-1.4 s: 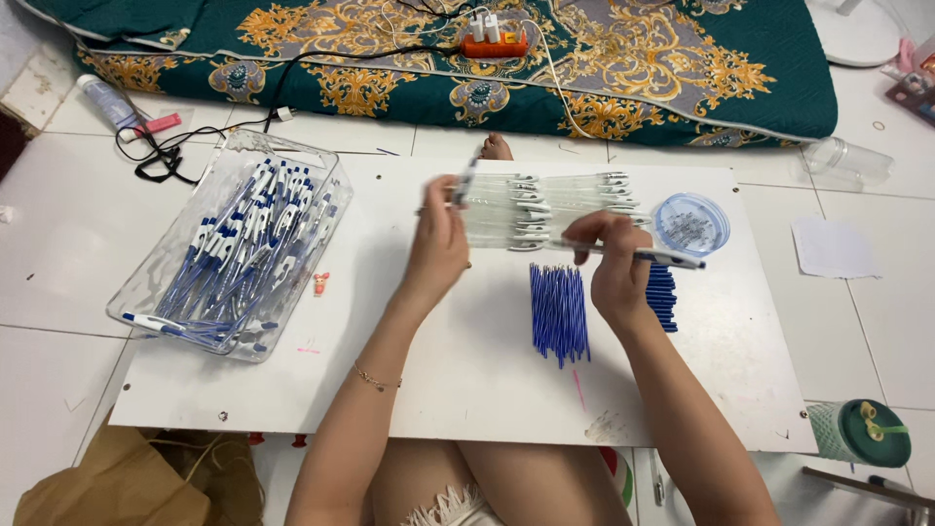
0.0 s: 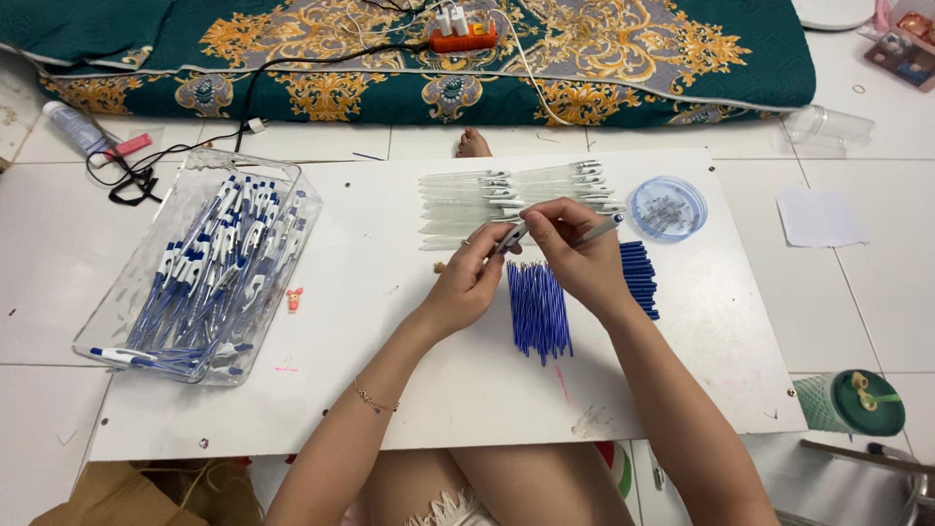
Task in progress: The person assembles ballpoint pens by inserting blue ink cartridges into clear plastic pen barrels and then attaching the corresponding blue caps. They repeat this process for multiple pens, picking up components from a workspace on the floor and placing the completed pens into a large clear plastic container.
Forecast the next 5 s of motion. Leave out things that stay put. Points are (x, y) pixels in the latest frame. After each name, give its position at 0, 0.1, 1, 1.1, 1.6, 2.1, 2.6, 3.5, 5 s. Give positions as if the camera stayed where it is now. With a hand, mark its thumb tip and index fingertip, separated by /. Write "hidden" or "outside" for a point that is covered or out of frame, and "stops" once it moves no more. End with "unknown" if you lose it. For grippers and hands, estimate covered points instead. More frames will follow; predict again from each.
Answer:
blue and white ballpoint pen: (590, 235) (599, 229) (689, 309) (688, 307) (556, 223) (669, 206) (683, 193) (580, 184) (592, 245)
clear pen with white clip: (504, 244) (506, 243) (530, 245) (529, 222) (543, 194) (683, 151) (704, 178) hidden hidden
thin blue ink cartridge: hidden hidden hidden hidden (524, 254) (544, 238) (543, 279) hidden hidden
dark blue pen plunger: hidden (535, 223) (637, 293) (637, 293) hidden hidden hidden hidden hidden
left hand: (500, 253)/(524, 228) (495, 251)/(527, 218) (477, 221)/(481, 213) (479, 223)/(484, 214) (517, 255)/(526, 248) (525, 261)/(534, 253) (545, 304)/(550, 310) (394, 258)/(393, 242) (260, 254)/(201, 231)
right hand: (528, 211)/(523, 210) (539, 206)/(540, 212) (652, 304)/(643, 294) (650, 304)/(643, 292) (532, 205)/(535, 203) (637, 170)/(630, 168) (664, 187)/(673, 220) (584, 184)/(574, 176) (596, 246)/(574, 240)

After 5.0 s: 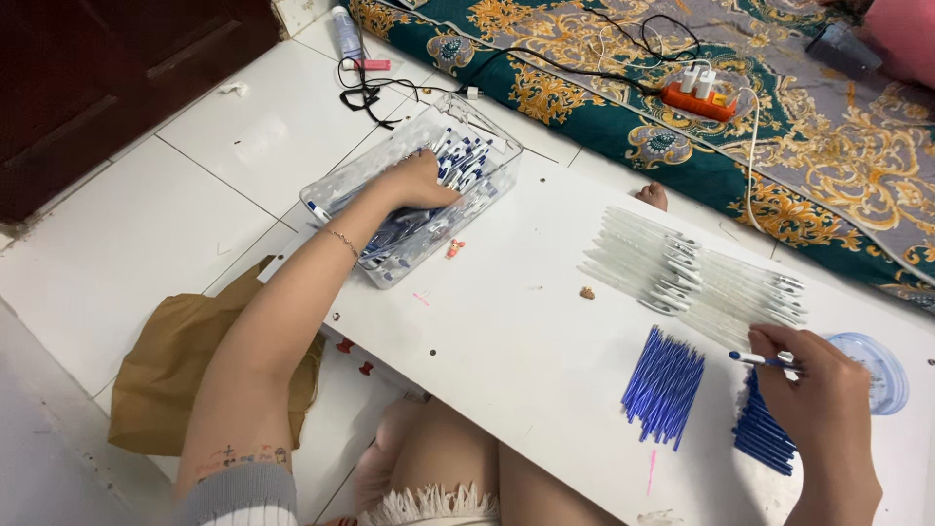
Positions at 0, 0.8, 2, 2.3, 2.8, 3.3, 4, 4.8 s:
blue and white ballpoint pen: (774, 362) (760, 365) (559, 455) (553, 460) (573, 426) (663, 389) (814, 400) (749, 412)
bunch of blue and white pens: (431, 183) (424, 102) (513, 244) (493, 255) (495, 256) (502, 264) stops
clear pen with white clip: hidden hidden (547, 410) (538, 409) (555, 379) (659, 335) (658, 326) (657, 341)
left hand: (462, 199)/(425, 157) (437, 121)/(430, 117) (551, 239)/(542, 218) (558, 242)/(520, 207) (597, 230)/(555, 178) (668, 342)/(685, 342) (682, 302)/(706, 307) (678, 310)/(706, 323)
right hand: (778, 366)/(757, 346) (760, 362)/(748, 339) (544, 422)/(543, 398) (539, 410)/(537, 403) (562, 382)/(562, 378) (663, 340)/(675, 333) (827, 361)/(746, 358) (693, 348)/(698, 361)

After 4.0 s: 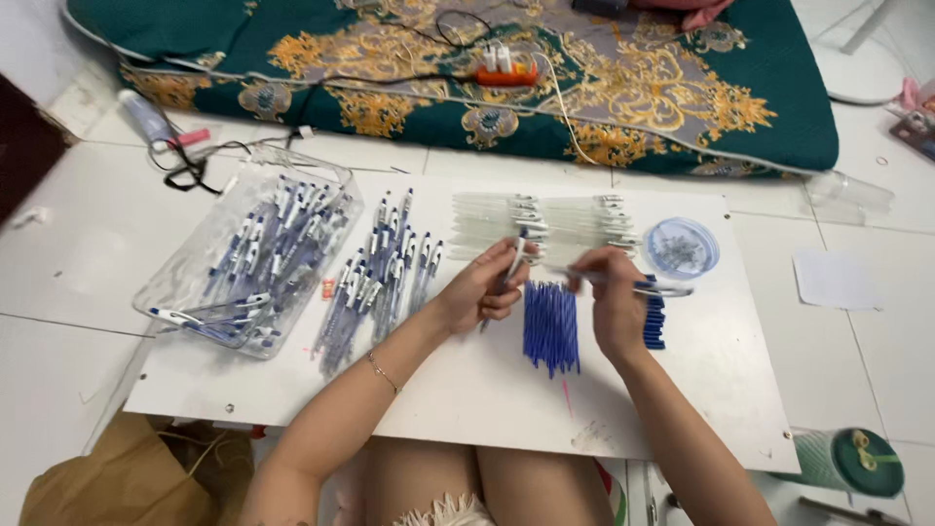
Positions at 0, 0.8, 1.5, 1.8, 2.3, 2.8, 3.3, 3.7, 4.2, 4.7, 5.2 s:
blue and white ballpoint pen: (625, 282) (589, 314) (609, 285) (632, 281) (607, 298) (594, 313) (676, 269) (663, 270) (608, 304) (723, 257) (645, 258)
clear pen with white clip: (505, 278) (512, 290) (530, 297) (531, 296) (528, 301) (531, 308) (519, 285) (522, 286) (548, 264) (663, 228) (629, 292)
thin blue ink cartridge: hidden hidden hidden hidden hidden (566, 291) (558, 255) (557, 263) (556, 272) (555, 282) (558, 281)
dark blue pen plunger: hidden hidden hidden (573, 271) (565, 281) (587, 289) (643, 272) (637, 272) hidden hidden hidden
left hand: (514, 250)/(533, 246) (515, 257)/(541, 258) (538, 277)/(554, 277) (537, 278)/(556, 276) (535, 286)/(552, 283) (538, 293)/(556, 292) (525, 268)/(544, 262) (527, 272)/(541, 259) (514, 253)/(516, 249) (538, 292)/(551, 297) (539, 293)/(552, 298)
right hand: (619, 248)/(574, 272) (532, 283)/(540, 292) (556, 260)/(552, 268) (577, 254)/(577, 259) (561, 276)/(561, 286) (570, 287)/(567, 288) (656, 279)/(652, 269) (655, 282)/(650, 270) (556, 271)/(551, 253) (680, 209)/(664, 213) (587, 254)/(588, 261)

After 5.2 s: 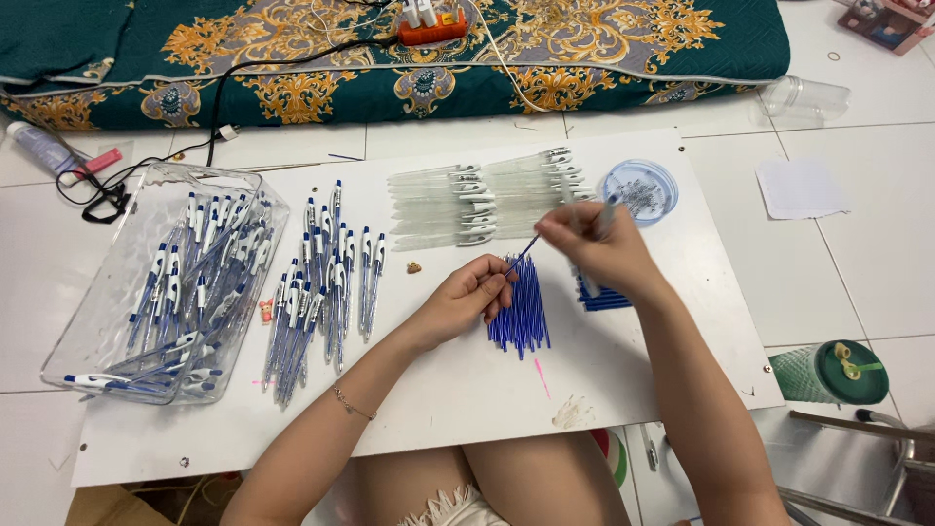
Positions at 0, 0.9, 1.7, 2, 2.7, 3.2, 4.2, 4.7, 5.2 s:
blue and white ballpoint pen: (606, 219) (557, 218) (538, 227) (587, 243) (559, 291) (560, 288) (549, 330) (614, 247) (709, 206)
clear pen with white clip: (595, 260) (557, 185) hidden hidden hidden hidden hidden hidden hidden
clear pen with white clip: hidden (368, 283) (368, 283) (354, 279) (471, 253) (476, 260) (486, 262) (504, 274) (511, 285)
thin blue ink cartridge: (519, 259) (513, 298) hidden hidden hidden hidden hidden hidden hidden
dark blue pen plunger: hidden hidden hidden hidden hidden hidden hidden (530, 237) (595, 200)
left hand: (501, 275)/(516, 277) (525, 320)/(520, 307) (369, 271)/(359, 275) (369, 280)/(361, 286) (477, 270)/(494, 241) (487, 276)/(500, 254) (485, 283)/(500, 263) (496, 293)/(521, 281) (500, 301)/(523, 291)
right hand: (543, 225)/(546, 232) (583, 203)/(571, 202) (549, 197)/(539, 190) (574, 192)/(552, 186) (497, 263)/(501, 263) (498, 264)/(498, 267) (497, 274)/(504, 278) (530, 228)/(520, 225) (625, 169)/(615, 178)

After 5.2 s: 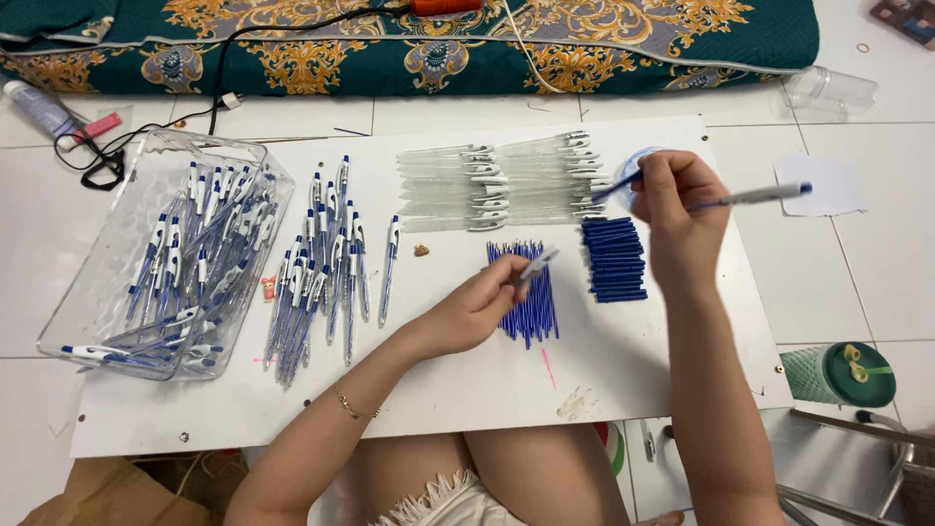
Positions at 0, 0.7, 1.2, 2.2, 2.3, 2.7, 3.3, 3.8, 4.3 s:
blue and white ballpoint pen: (742, 197) (651, 217) (612, 244) (661, 175) (662, 172) (626, 168) (436, 192) (491, 206) (603, 206)
clear pen with white clip: (526, 273) (502, 280) (518, 240) (662, 200) (681, 179) (645, 162) (447, 177) hidden hidden
thin blue ink cartridge: hidden hidden hidden (509, 257) (506, 282) (515, 287) hidden hidden hidden
dark blue pen plunger: (618, 186) (615, 222) hidden hidden hidden hidden hidden hidden hidden
left hand: (511, 288)/(535, 279) (505, 261)/(510, 226) (508, 256)/(513, 243) (501, 281)/(514, 267) (501, 292)/(508, 283) (532, 313)/(517, 299) (392, 253)/(380, 254) (391, 259)/(389, 258) (418, 285)/(402, 267)
right hand: (652, 154)/(641, 163) (649, 232)/(643, 219) (540, 229)/(531, 212) (636, 172)/(644, 188) (661, 178)/(669, 187) (647, 180)/(655, 142) (454, 190)/(452, 184) (478, 191)/(475, 193) (567, 168)/(533, 192)

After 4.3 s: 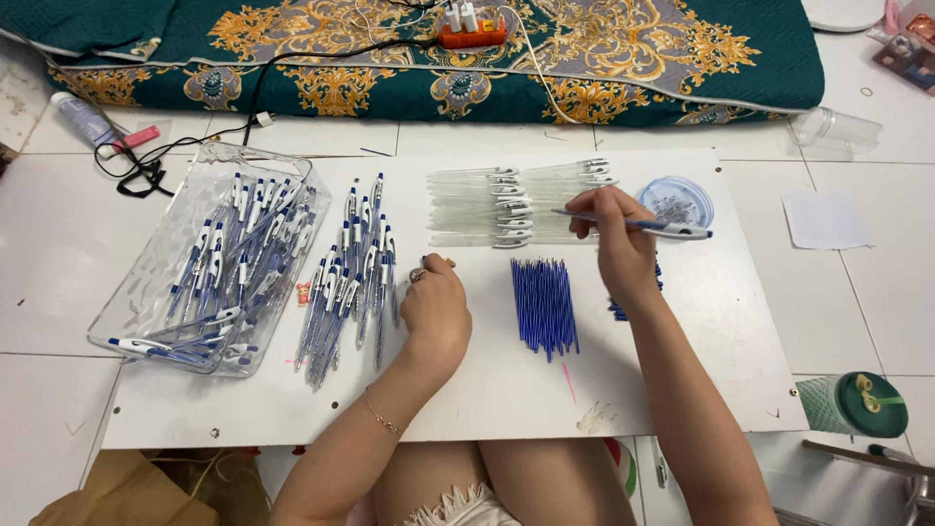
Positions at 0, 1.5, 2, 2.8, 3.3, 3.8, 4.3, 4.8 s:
blue and white ballpoint pen: (633, 224) (621, 235) (722, 268) (636, 257) (733, 210) (610, 232) (674, 190) (584, 228)
clear pen with white clip: (434, 285) (524, 263) (516, 266) (558, 231) (655, 178) (600, 267) (687, 206) (586, 218)
thin blue ink cartridge: hidden hidden hidden hidden (547, 259) (539, 262) (525, 290) (515, 293)
dark blue pen plunger: hidden (544, 233) (639, 252) hidden hidden hidden hidden hidden
left hand: (446, 295)/(432, 278) (517, 268)/(540, 260) (523, 265)/(538, 237) (528, 260)/(531, 253) (532, 270)/(550, 267) (531, 269)/(546, 265) (523, 305)/(527, 297) (512, 286)/(507, 278)
right hand: (600, 187)/(566, 209) (538, 223)/(537, 231) (652, 256)/(658, 243) (558, 229)/(545, 230) (687, 158)/(671, 168) (556, 237)/(555, 242) (668, 196)/(681, 221) (595, 226)/(587, 206)

